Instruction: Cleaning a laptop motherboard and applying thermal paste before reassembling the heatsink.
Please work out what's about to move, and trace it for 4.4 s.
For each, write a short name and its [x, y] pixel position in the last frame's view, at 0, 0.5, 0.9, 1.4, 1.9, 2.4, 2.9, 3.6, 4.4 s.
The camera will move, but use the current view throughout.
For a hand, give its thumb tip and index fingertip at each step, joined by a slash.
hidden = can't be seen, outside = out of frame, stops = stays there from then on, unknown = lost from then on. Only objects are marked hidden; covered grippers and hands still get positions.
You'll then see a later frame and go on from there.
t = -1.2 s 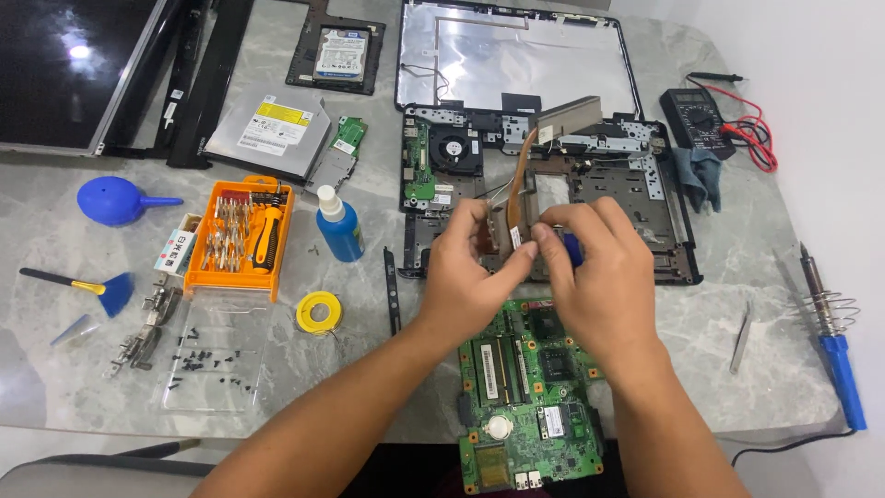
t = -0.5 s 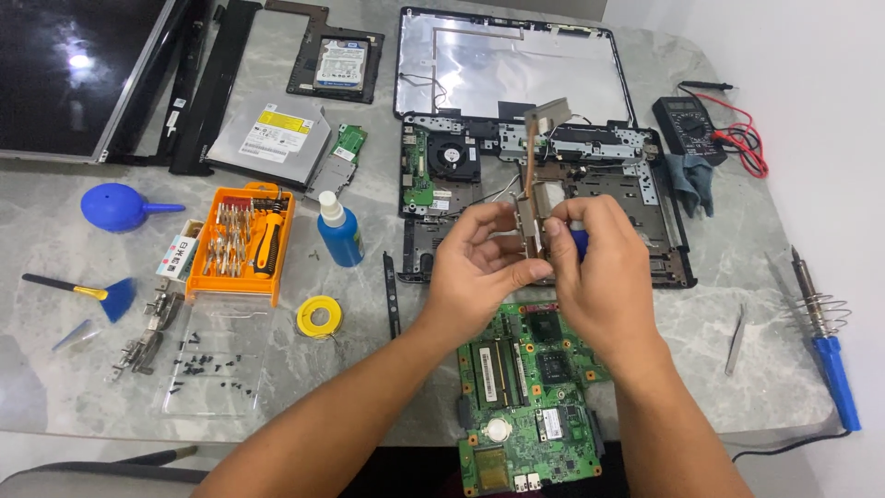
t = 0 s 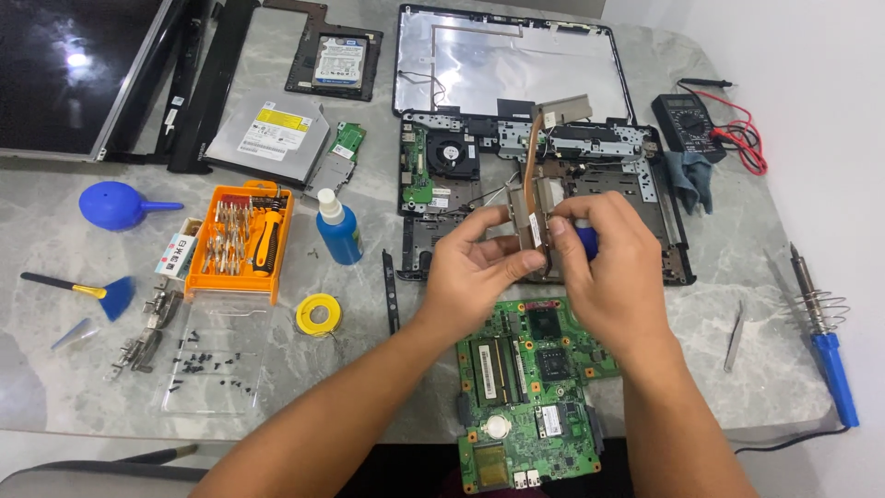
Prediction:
heatsink with copper heat pipe: [531, 187] [525, 186] [552, 218] [565, 242] [578, 213] [567, 218] [559, 227] [533, 254] [549, 254]
blue-handled screwdriver: [586, 243] [600, 268] [664, 319] [682, 338] [677, 343] [670, 345] [671, 350] [652, 346] [654, 353]
left hand: [543, 261]/[525, 213] [537, 251]/[526, 211] [510, 240]/[523, 219] [492, 238]/[494, 176] [517, 236]/[522, 201] [523, 241]/[526, 205] [506, 233]/[514, 189] [502, 221]/[517, 237] [516, 227]/[536, 226]
right hand: [561, 216]/[557, 218] [578, 241]/[556, 221] [686, 221]/[712, 172] [670, 257]/[670, 218] [665, 274]/[688, 254] [654, 274]/[674, 249] [653, 278]/[664, 247] [619, 280]/[620, 247] [648, 268]/[643, 229]

